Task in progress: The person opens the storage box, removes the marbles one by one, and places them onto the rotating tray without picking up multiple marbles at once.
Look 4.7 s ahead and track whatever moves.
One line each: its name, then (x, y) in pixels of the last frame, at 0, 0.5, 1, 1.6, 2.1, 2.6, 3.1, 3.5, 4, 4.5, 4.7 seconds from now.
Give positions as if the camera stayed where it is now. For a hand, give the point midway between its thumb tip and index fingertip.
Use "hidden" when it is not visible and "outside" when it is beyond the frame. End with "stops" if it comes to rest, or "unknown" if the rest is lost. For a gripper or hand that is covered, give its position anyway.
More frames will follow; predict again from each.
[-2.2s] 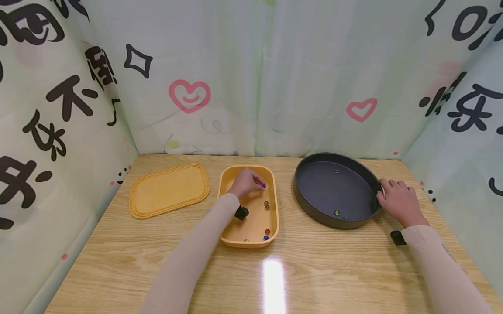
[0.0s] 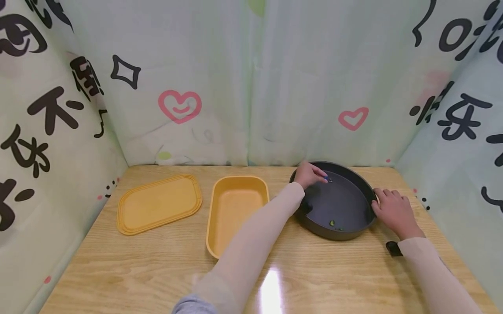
blue glass marble: (325, 180) (326, 185) (326, 190) stops
left hand: (332, 178) (332, 185) (332, 191) (331, 191) (337, 180) (334, 179) (296, 189) (274, 196) (267, 207) (268, 212) (268, 213)

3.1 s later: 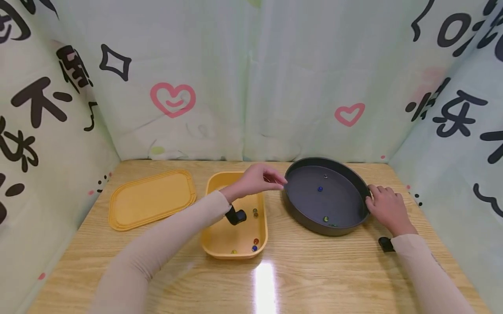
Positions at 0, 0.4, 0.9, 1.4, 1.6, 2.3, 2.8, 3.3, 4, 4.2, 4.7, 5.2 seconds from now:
clear greenish glass marble: (255, 210) (255, 210) (255, 210) (255, 210) (256, 210) (256, 211) (255, 210) (255, 209) (254, 200) (255, 196) (268, 183) (292, 171)
left hand: (291, 186) (269, 192) (262, 203) (263, 208) (262, 209) (263, 210) (262, 209) (262, 208) (262, 200) (264, 197) (276, 184) (299, 173)

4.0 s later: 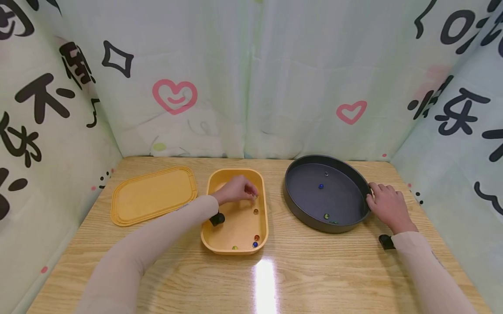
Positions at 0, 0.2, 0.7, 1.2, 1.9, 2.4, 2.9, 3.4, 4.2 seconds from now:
clear greenish glass marble: (255, 197) (256, 193) (269, 181) (293, 169) (317, 161) (320, 166) (318, 173) (317, 174) (314, 177)
left hand: (263, 198) (265, 194) (277, 181) (300, 171) (322, 161) (325, 167) (323, 173) (322, 176) (320, 179)

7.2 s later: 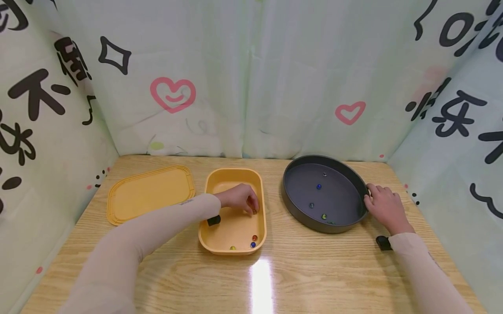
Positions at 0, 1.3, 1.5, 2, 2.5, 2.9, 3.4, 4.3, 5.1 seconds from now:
amber glass marble: (255, 211) (259, 188) (272, 178) (308, 176) (315, 179) (309, 179) (308, 182) (309, 186) (310, 195)
left hand: (262, 212) (268, 189) (279, 180) (312, 176) (318, 178) (312, 179) (311, 184) (312, 187) (317, 177)

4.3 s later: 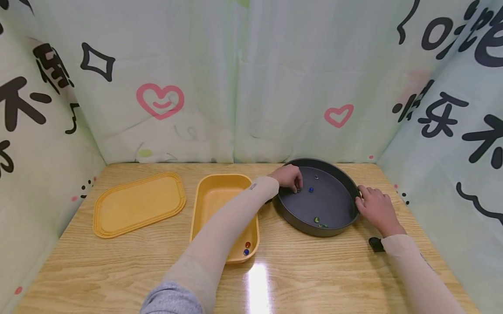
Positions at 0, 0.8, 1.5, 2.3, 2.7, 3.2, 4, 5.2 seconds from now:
amber glass marble: (299, 190) (315, 224) stops
red glass marble: (248, 244) (248, 244) (248, 244) (248, 244) (247, 243) (247, 242) (245, 238) (285, 185)
left hand: (304, 190) (308, 180) (278, 203) (255, 240) (255, 243) (255, 243) (251, 239) (291, 187)

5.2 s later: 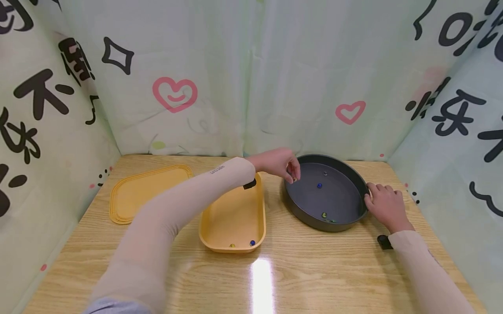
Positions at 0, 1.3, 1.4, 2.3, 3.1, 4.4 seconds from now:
red glass marble: (295, 180) (322, 173) (321, 175) (312, 181) (313, 183) (324, 196)
left hand: (301, 182) (327, 173) (325, 175) (316, 181) (317, 181) (309, 180)

